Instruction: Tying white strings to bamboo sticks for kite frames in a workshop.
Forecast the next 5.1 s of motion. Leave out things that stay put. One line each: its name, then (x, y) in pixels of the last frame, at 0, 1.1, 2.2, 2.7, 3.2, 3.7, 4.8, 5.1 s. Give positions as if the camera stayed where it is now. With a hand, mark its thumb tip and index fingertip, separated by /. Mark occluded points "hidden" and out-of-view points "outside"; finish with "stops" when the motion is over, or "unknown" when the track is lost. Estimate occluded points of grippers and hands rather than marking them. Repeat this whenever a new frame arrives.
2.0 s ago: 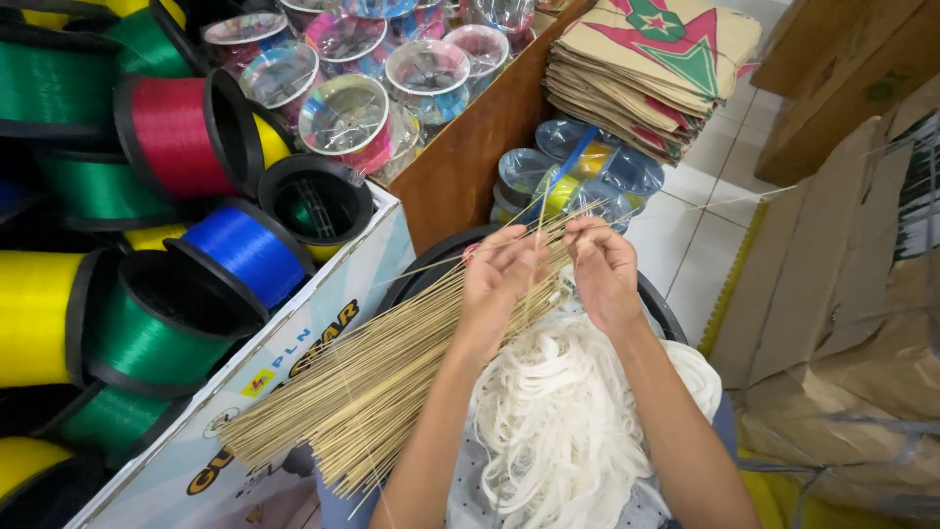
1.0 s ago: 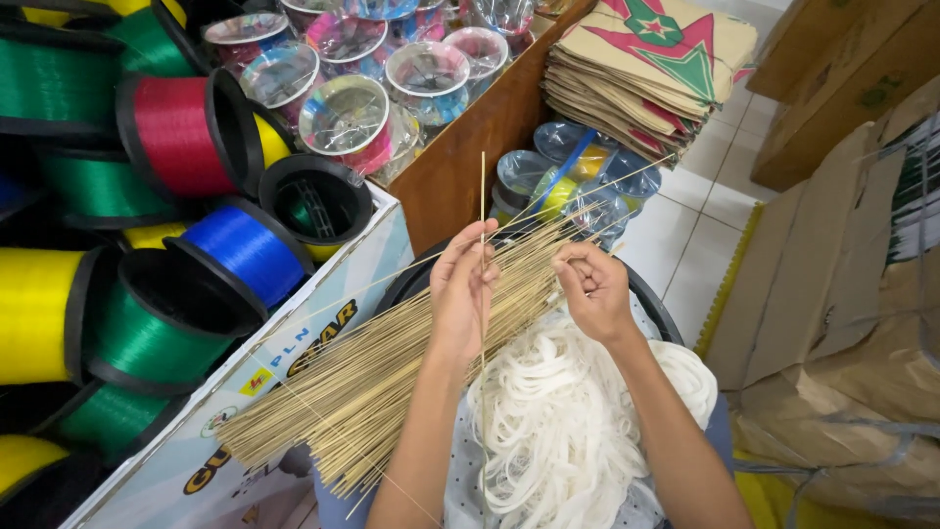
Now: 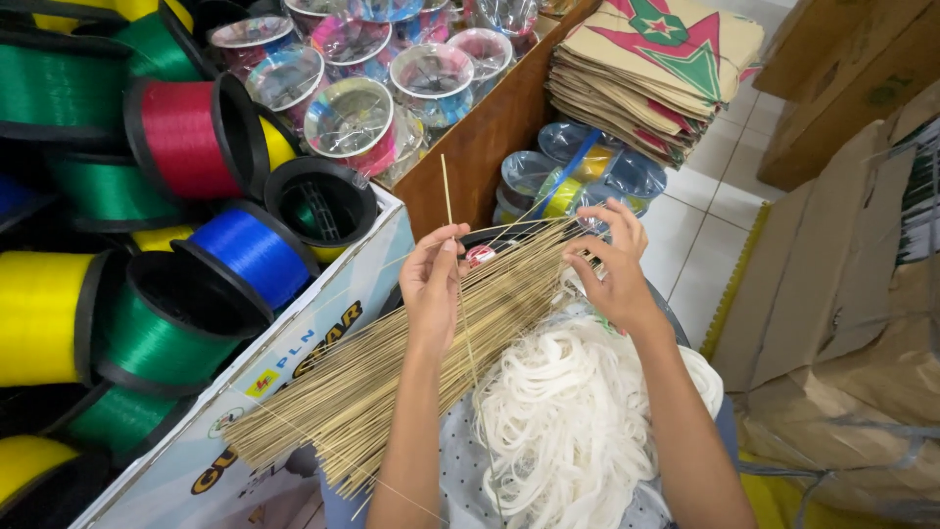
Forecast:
crossed bamboo stick kite frame: (452, 244) (399, 239) (349, 302) (358, 313) (344, 303) stops
left hand: (453, 244)/(458, 227) (515, 244)/(516, 212) (561, 257)/(535, 240) (568, 265)/(541, 258) (570, 269)/(541, 258) (575, 273)/(549, 265) (577, 274)/(562, 269) (577, 275)/(560, 269)
right hand: (562, 254)/(564, 257) (588, 245)/(585, 247) (587, 254)/(581, 256) (579, 255)/(575, 259) stops

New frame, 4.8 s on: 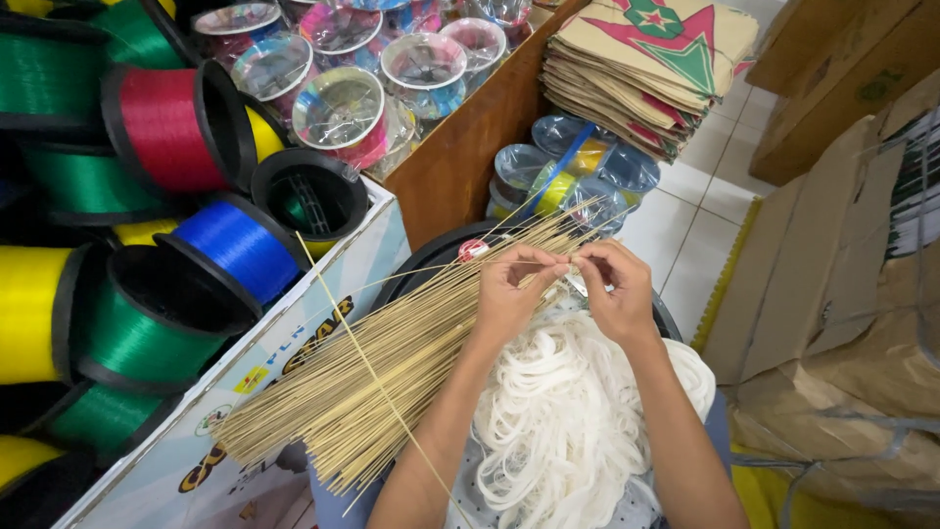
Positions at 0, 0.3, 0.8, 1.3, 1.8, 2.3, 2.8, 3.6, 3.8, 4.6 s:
left hand: (571, 269)/(557, 265) (571, 271)/(555, 265) (566, 261)/(546, 261) (577, 270)/(557, 268) (575, 264)/(555, 262) (576, 267)/(554, 262) (559, 258)/(538, 257) (567, 260)/(543, 256) (568, 260)/(544, 257) (558, 257)/(537, 254)
right hand: (576, 256)/(572, 258) (573, 258)/(571, 261) (568, 262)/(565, 266) (580, 255)/(580, 259) (576, 264)/(572, 265) (572, 267)/(571, 273) (595, 287)/(589, 286) (566, 264)/(576, 248) (567, 261)/(571, 254) (563, 265)/(560, 260)

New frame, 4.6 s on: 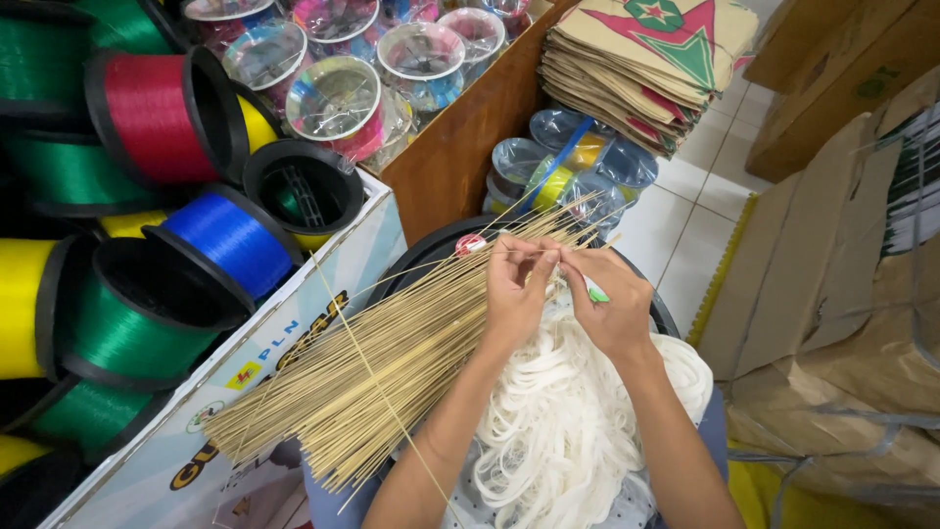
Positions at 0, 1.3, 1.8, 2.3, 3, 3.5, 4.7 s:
right hand: (563, 261)/(560, 256) (577, 278)/(557, 286) (588, 269)/(584, 254) (561, 283)/(554, 242) (555, 274)/(573, 221) (572, 269)/(563, 271) (573, 256)/(587, 238)

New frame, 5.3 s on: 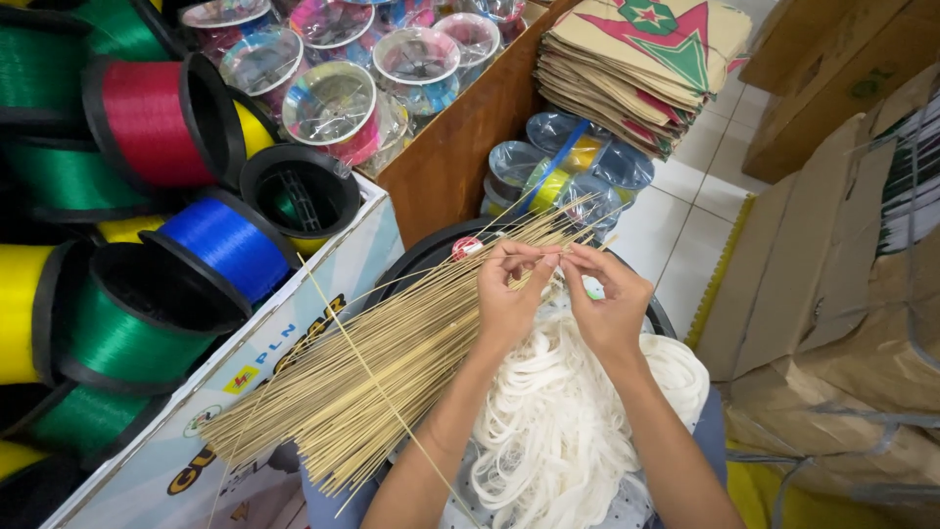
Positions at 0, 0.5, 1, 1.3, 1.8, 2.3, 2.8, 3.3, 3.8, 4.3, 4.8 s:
crossed bamboo stick kite frame: (333, 313) (327, 313) (328, 318) (327, 317) (329, 304) (325, 307) (317, 303) (320, 301) (327, 302) stops
left hand: (561, 257)/(543, 255) (554, 255)/(536, 253) (552, 253)/(533, 253) (552, 252)/(530, 251) (560, 258)/(536, 254) (557, 258)/(524, 256) (548, 251)/(513, 249) (549, 252)/(517, 251) (550, 257)/(521, 258) (561, 257)/(531, 258) (562, 258)/(533, 259)
right hand: (561, 261)/(570, 243) (561, 269)/(560, 237) (563, 266)/(564, 262) (561, 266)/(561, 259) (581, 266)/(572, 256) (583, 263)/(572, 258) (566, 271)/(560, 264) (570, 285)/(564, 291) (568, 258)/(575, 249) (561, 261)/(568, 248) (564, 259)/(565, 253)

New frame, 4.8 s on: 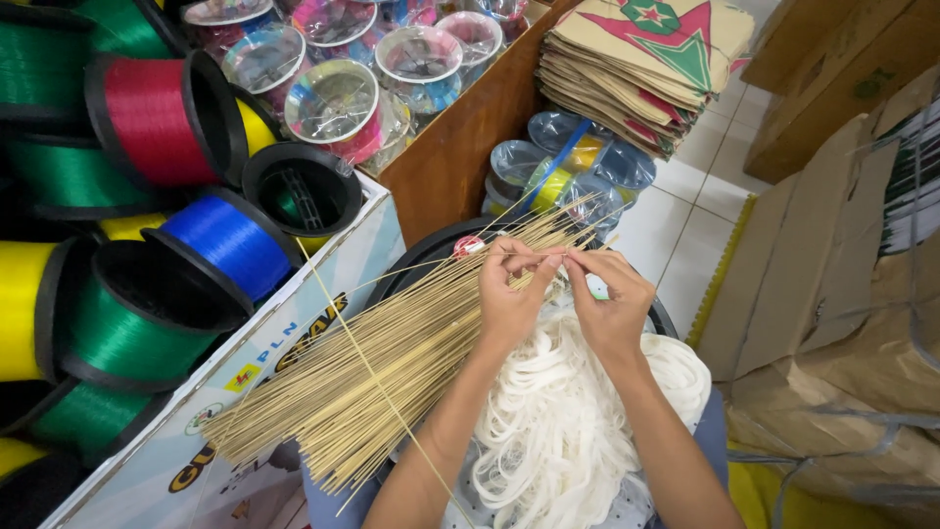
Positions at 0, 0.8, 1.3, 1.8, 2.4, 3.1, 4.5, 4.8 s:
crossed bamboo stick kite frame: (332, 300) (326, 303) (326, 303) (325, 303) (337, 300) (360, 277) (429, 287) (429, 285)
left hand: (565, 257)/(536, 257) (553, 251)/(524, 254) (553, 250)/(523, 253) (554, 253)/(522, 252) (565, 258)/(531, 253) (498, 236)/(510, 221) (563, 273)/(567, 252) (554, 266)/(557, 261)
right hand: (567, 258)/(568, 251) (568, 263)/(564, 252) (572, 267)/(570, 261) (578, 267)/(564, 260) (577, 272)/(568, 271) (612, 244)/(607, 232) (571, 282)/(564, 272) (585, 292)/(568, 268)

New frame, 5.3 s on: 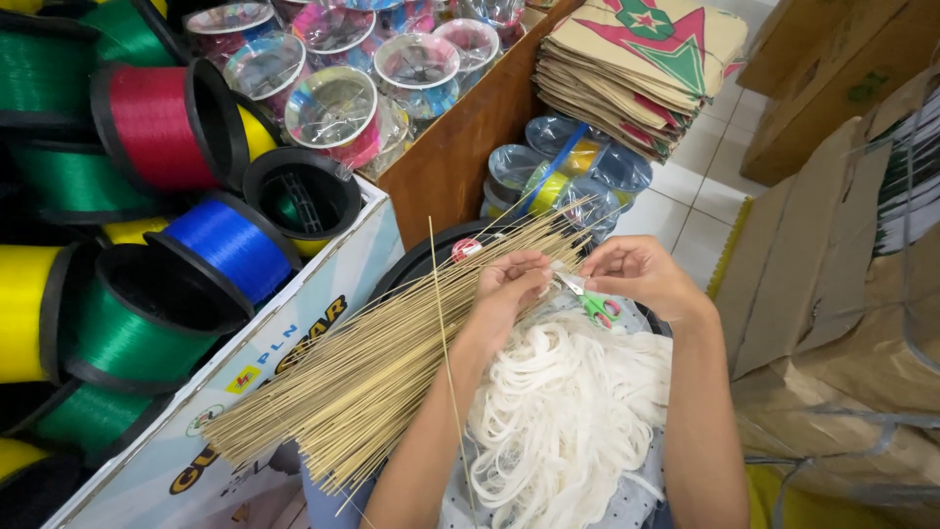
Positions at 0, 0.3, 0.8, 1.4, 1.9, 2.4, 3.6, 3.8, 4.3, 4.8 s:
left hand: (553, 272)/(544, 253) (548, 281)/(547, 253) (539, 279)/(544, 256) (540, 274)/(547, 259) (546, 270)/(547, 258) (553, 272)/(547, 260) (555, 286)/(550, 272) (557, 285)/(553, 271) (554, 277)/(552, 261) (547, 267)/(545, 254)
right hand: (583, 293)/(583, 273) (581, 293)/(577, 274) (577, 274)/(565, 276) (555, 273)/(548, 275) (571, 266)/(571, 261) (611, 216)/(614, 216) (610, 23)/outside (582, 80)/(577, 33) (579, 257)/(559, 233) (583, 275)/(560, 243)

